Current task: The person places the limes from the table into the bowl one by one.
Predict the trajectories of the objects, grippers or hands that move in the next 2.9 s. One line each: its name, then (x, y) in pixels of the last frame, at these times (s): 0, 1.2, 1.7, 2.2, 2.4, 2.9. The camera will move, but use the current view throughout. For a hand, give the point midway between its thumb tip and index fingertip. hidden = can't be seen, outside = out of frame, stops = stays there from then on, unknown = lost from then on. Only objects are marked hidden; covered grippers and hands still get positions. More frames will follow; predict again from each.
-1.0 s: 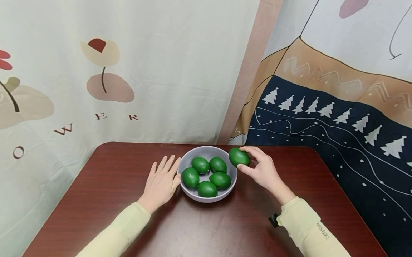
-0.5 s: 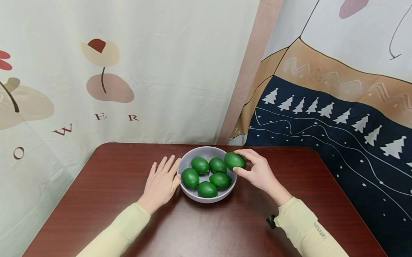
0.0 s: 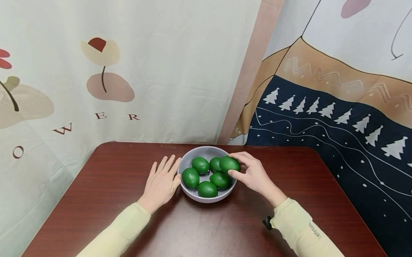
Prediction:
green lime: (229, 165) (217, 169) (212, 170) (208, 172) stops
right hand: (222, 164) (210, 169) (204, 168) (201, 170) stops

